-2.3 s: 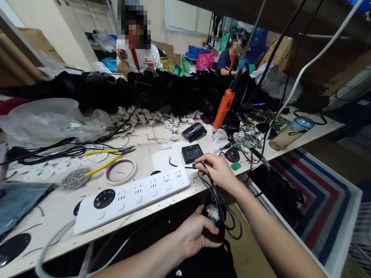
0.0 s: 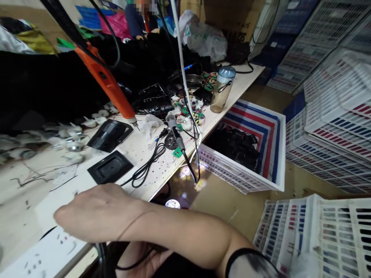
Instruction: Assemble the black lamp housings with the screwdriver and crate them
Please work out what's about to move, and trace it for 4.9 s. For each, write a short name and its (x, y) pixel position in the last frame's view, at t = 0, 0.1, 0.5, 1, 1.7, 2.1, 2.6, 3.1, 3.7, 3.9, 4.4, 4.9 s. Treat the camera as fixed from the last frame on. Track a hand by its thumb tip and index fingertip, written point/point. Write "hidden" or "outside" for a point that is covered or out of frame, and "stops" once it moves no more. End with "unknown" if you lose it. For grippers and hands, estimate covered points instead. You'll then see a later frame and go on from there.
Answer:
black lamp housing with clear dome: (169, 210) (160, 237) (142, 266) outside outside outside outside outside outside outside outside outside
black power cord with plug: hidden hidden outside (94, 254) (93, 249) (85, 244) (58, 256) stops
left hand: (158, 230)/(158, 211) (159, 230)/(161, 214) (132, 254)/(151, 256) outside outside outside outside outside outside outside outside outside

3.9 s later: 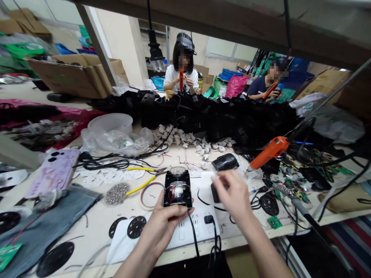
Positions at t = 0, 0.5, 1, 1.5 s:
right hand: (213, 178)/(214, 178) (216, 165)/(226, 156) (216, 166)/(226, 156) (218, 162)/(228, 150)

